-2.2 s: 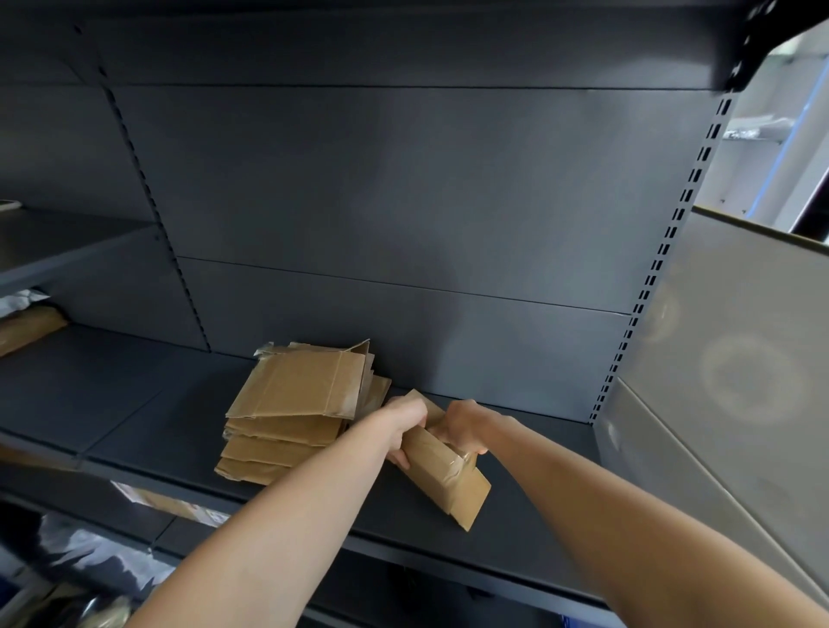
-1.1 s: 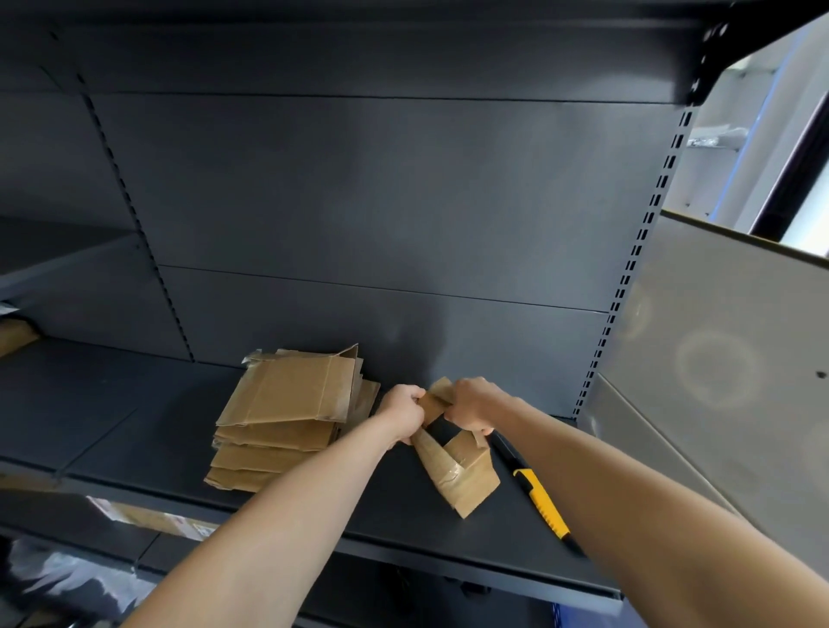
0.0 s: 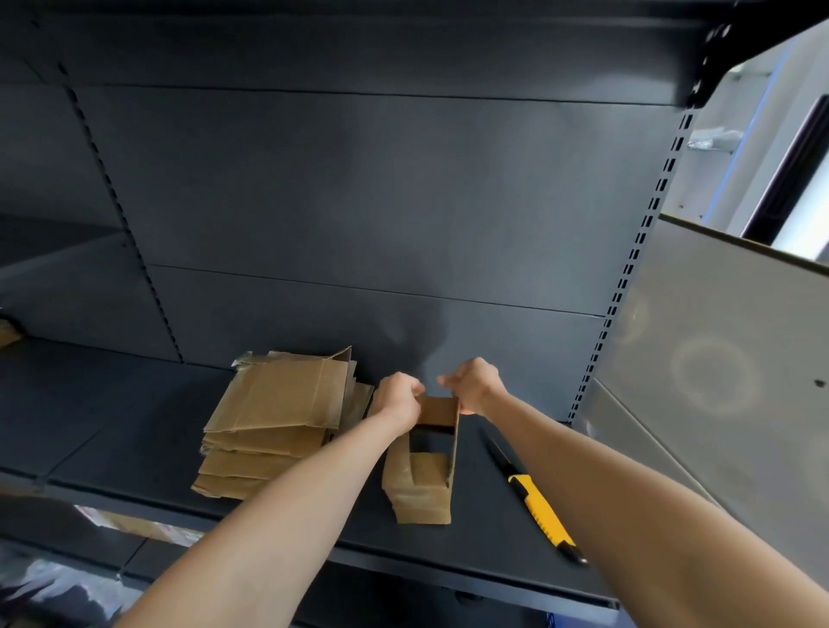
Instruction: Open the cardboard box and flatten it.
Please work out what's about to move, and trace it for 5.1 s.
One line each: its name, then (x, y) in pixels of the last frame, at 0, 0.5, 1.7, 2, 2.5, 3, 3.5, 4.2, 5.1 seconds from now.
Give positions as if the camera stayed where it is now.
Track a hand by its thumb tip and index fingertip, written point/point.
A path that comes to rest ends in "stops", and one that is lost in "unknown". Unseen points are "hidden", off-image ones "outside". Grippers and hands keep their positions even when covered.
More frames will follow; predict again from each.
small brown cardboard box: (422, 466) (426, 437) (423, 423) (431, 431) (446, 445) (430, 429) (433, 440) (419, 409) (400, 391)
left hand: (412, 401)/(421, 387) (434, 421)/(430, 389) (417, 403)/(401, 358) (414, 430)/(409, 414) (428, 449)/(438, 405) (402, 442)/(407, 444) (423, 443)/(423, 447) (413, 422)/(415, 405) (375, 370)/(404, 353)
right hand: (442, 379)/(449, 387) (450, 382)/(447, 382) (466, 359)/(462, 359) (473, 366)/(468, 361) (488, 381)/(477, 382) (437, 406)/(466, 361) (471, 401)/(469, 377) (455, 385)/(458, 367) (423, 330)/(486, 333)

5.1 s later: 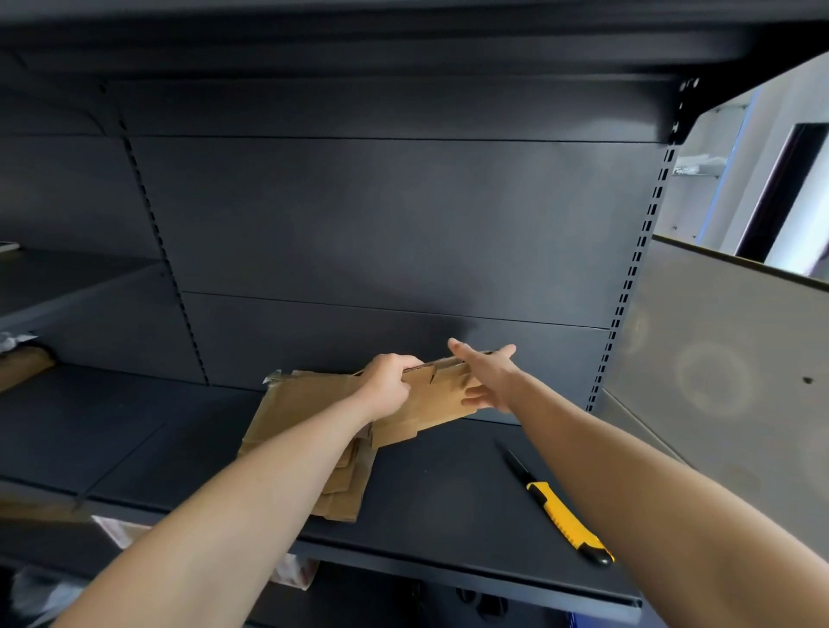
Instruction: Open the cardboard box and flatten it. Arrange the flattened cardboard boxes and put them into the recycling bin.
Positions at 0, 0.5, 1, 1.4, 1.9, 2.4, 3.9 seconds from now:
small brown cardboard box: (425, 400) (425, 387) (313, 361) (300, 369) (308, 394) (316, 432) (307, 429)
stack of small flattened cardboard boxes: (295, 412) (295, 412) (295, 412) (295, 412) (295, 412) (298, 454) (284, 452)
stack of large flattened cardboard boxes: (339, 492) (339, 492) (339, 492) (339, 492) (339, 492) (339, 492) (297, 506)
left hand: (403, 381)/(427, 365) (412, 364)/(414, 363) (287, 346)/(249, 339) (273, 363)/(251, 363) (296, 385)/(268, 382) (296, 431)/(277, 412) (272, 426)/(206, 432)
right hand: (445, 343)/(501, 346) (441, 330)/(489, 282) (359, 336)/(380, 309) (340, 350)/(339, 348) (320, 383)/(354, 382) (334, 426)/(359, 421) (306, 409)/(356, 387)

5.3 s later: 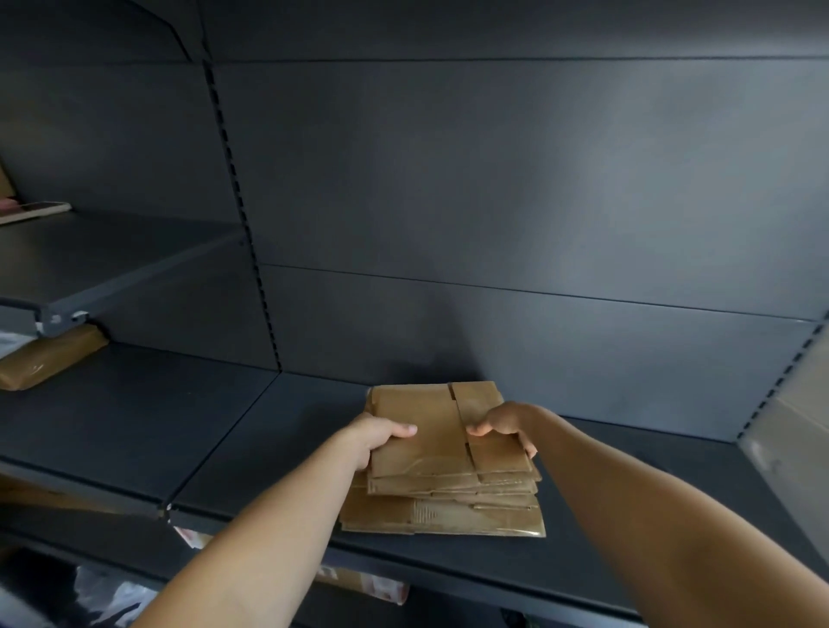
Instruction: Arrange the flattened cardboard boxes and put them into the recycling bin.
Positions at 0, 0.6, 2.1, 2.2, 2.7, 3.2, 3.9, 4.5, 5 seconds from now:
small brown cardboard box: (447, 431) (515, 413) (515, 397) (517, 398) (508, 414) (494, 411) (505, 430) (493, 393) (469, 329)
stack of small flattened cardboard boxes: (448, 453) (513, 428) (512, 420) (514, 422) (504, 439) (489, 438) (500, 456) (490, 417) (480, 357)
stack of large flattened cardboard boxes: (443, 508) (443, 501) (444, 500) (443, 494) (435, 493) (422, 477) (430, 480) (409, 449) (346, 391)
left hand: (423, 433)/(399, 431) (483, 409)/(455, 388) (414, 406)/(389, 427) (407, 433)/(384, 429) (387, 464)/(341, 446) (363, 467)/(343, 476) (399, 461)/(376, 472) (367, 431)/(339, 428) (296, 412)/(266, 395)
right hand: (466, 434)/(493, 429) (531, 418)/(574, 413) (551, 406)/(559, 410) (555, 404)/(564, 402) (541, 420)/(553, 424) (530, 415)/(542, 420) (540, 434)/(555, 439) (531, 391)/(543, 396) (521, 323)/(524, 314)

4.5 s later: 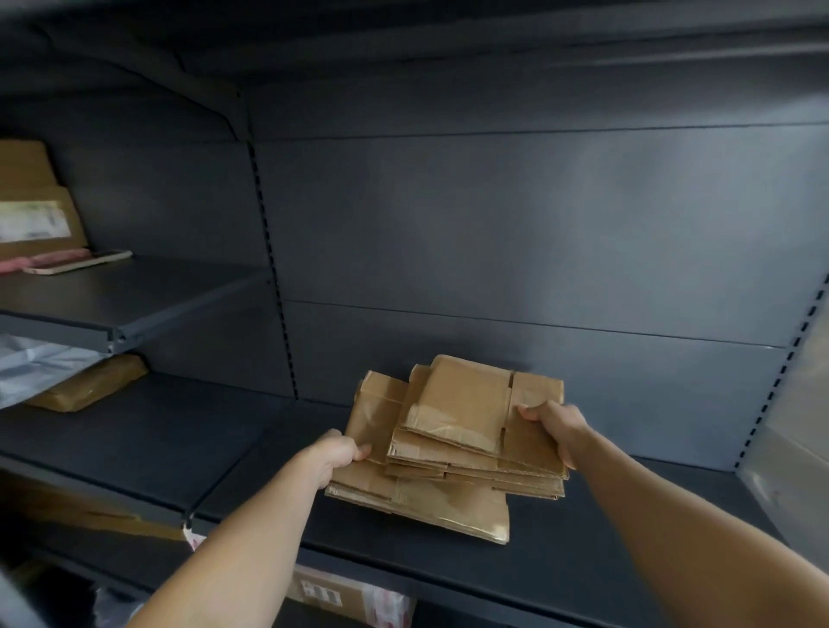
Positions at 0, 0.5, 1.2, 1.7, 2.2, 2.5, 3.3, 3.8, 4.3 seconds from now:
small brown cardboard box: (483, 412) (452, 348) (320, 345) (309, 383) (459, 355) (447, 388) (409, 443) (405, 458) (430, 465)
stack of small flattened cardboard boxes: (477, 430) (445, 367) (309, 368) (304, 407) (457, 368) (447, 401) (404, 458) (401, 473) (426, 480)
stack of large flattened cardboard boxes: (408, 466) (350, 402) (77, 464) (71, 542) (310, 473) (303, 496) (298, 503) (307, 511) (298, 498)
left hand: (370, 447)/(346, 446) (306, 417)/(282, 405) outside (10, 598)/outside (237, 513)/(205, 520) (230, 521)/(187, 526) (245, 486)/(217, 494) (252, 518)/(202, 527) (326, 529)/(317, 532)
right hand: (517, 409)/(530, 415) (495, 342)/(501, 336) (384, 314)/(380, 278) (371, 348)/(377, 313) (498, 337)/(505, 322) (481, 369)/(493, 363) (432, 439)/(448, 445) (427, 456)/(445, 463) (455, 465)/(471, 468)

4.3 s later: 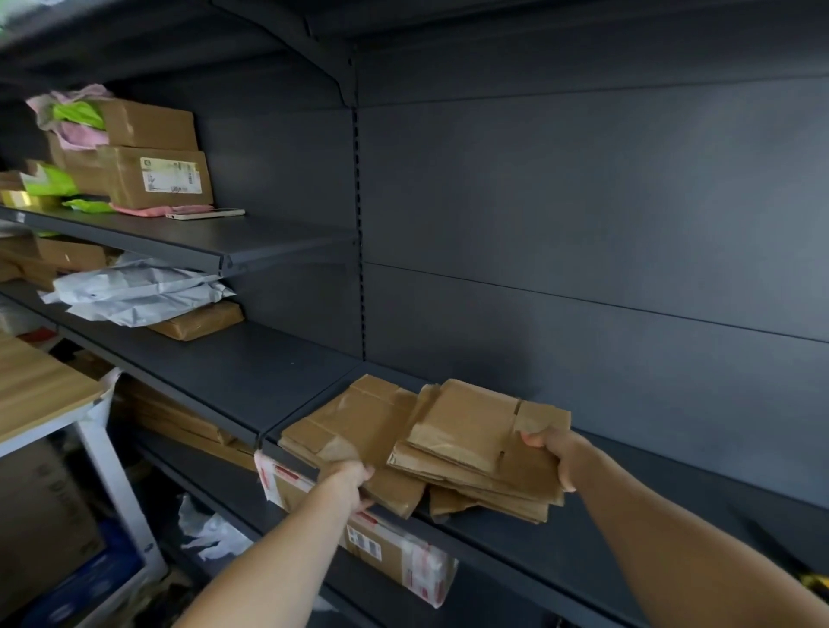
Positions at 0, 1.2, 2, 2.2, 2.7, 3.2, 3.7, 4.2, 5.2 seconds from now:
small brown cardboard box: (487, 436) (589, 485) (593, 476) (586, 471) (594, 475) (605, 493) (602, 497) (568, 486) (585, 478)
stack of small flattened cardboard boxes: (481, 451) (587, 455) (586, 451) (578, 446) (568, 450) (572, 481) (575, 501) (553, 489) (574, 489)
left hand: (377, 474)/(369, 476) (554, 490)/(495, 421) (541, 376)/(538, 359) (514, 370)/(519, 365) (471, 376)/(476, 375) (486, 407)/(490, 418) (471, 401)/(480, 443) (523, 449)/(482, 466) (539, 465)/(518, 482)
right hand: (514, 440)/(531, 449) (652, 517)/(633, 476) (656, 499)/(643, 459) (649, 490)/(633, 451) (654, 470)/(640, 446) (661, 469)/(649, 450) (643, 501)/(650, 488) (619, 509)/(633, 503) (622, 471)/(644, 492)

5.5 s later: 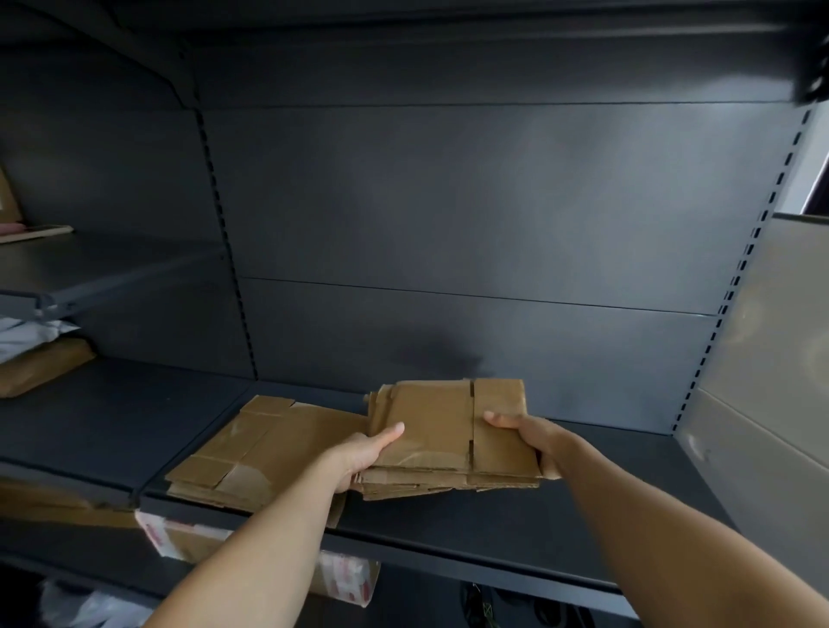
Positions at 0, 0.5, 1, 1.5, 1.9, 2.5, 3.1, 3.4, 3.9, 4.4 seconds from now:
small brown cardboard box: (456, 427) (418, 427) (433, 455) (438, 458) (429, 435) (396, 407) (398, 409) (409, 399) (396, 370) (331, 327)
stack of small flattened cardboard boxes: (449, 440) (410, 412) (430, 443) (436, 451) (432, 432) (400, 411) (401, 412) (413, 402) (400, 374) (337, 330)
stack of large flattened cardboard boxes: (267, 453) (267, 453) (267, 453) (267, 453) (267, 453) (268, 456) (281, 425) (286, 419) (271, 403) (146, 370)
left hand: (410, 418)/(382, 449) (372, 456)/(347, 434) (395, 470)/(370, 445) (396, 466)/(382, 444) (353, 406)/(333, 391) (299, 467)/(277, 482) (301, 432)/(289, 445) (306, 420)/(297, 432) (257, 421)/(231, 409) (92, 404)/(45, 358)
right hand: (480, 417)/(493, 432) (468, 435)/(456, 401) (478, 438)/(491, 379) (455, 444)/(436, 373) (443, 413)/(447, 369) (408, 401)/(435, 378) (405, 397)/(430, 376) (416, 390)/(443, 373) (408, 363)/(429, 350) (353, 316)/(364, 303)

